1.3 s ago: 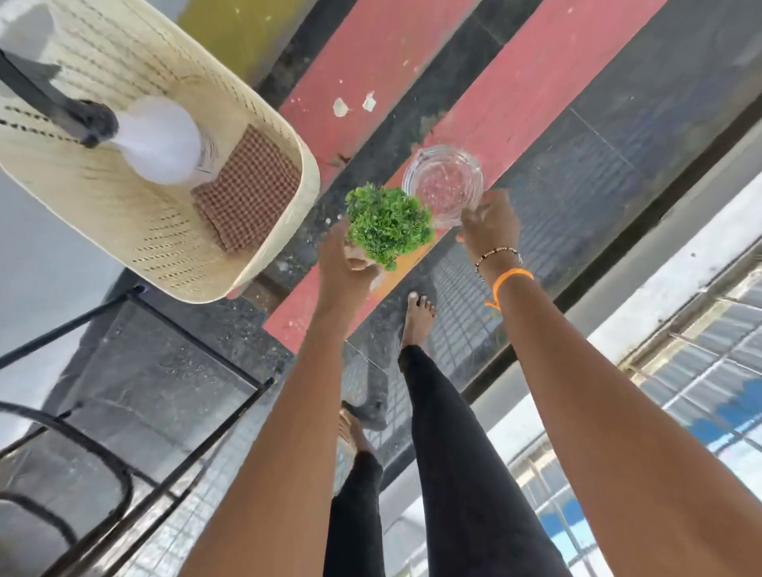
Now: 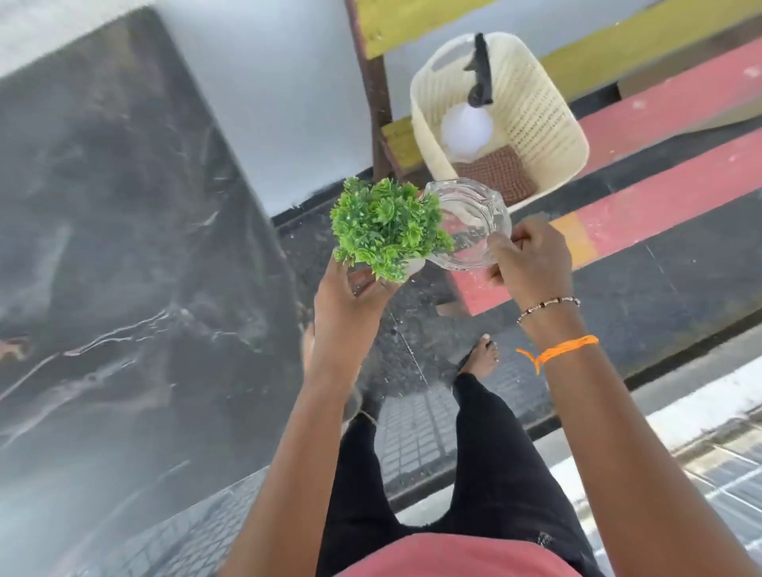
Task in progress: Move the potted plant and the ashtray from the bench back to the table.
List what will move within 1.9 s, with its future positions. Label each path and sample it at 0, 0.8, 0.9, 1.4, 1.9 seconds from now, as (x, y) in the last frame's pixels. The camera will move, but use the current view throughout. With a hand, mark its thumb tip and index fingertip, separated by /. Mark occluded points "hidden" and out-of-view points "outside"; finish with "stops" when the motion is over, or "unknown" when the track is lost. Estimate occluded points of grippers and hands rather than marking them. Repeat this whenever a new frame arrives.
small green potted plant: (388, 234) (14, 158) (19, 123) (29, 46) (29, 40)
clear glass ashtray: (468, 224) (117, 136) (115, 110) (125, 52) (124, 48)
left hand: (401, 276)/(375, 266) (46, 189)/(10, 170) (47, 156)/(19, 139) (45, 90)/(25, 74) (47, 80)/(24, 72)
right hand: (490, 235)/(507, 247) (151, 133)/(147, 134) (148, 107)/(143, 108) (153, 52)/(156, 52) (153, 50)/(157, 47)

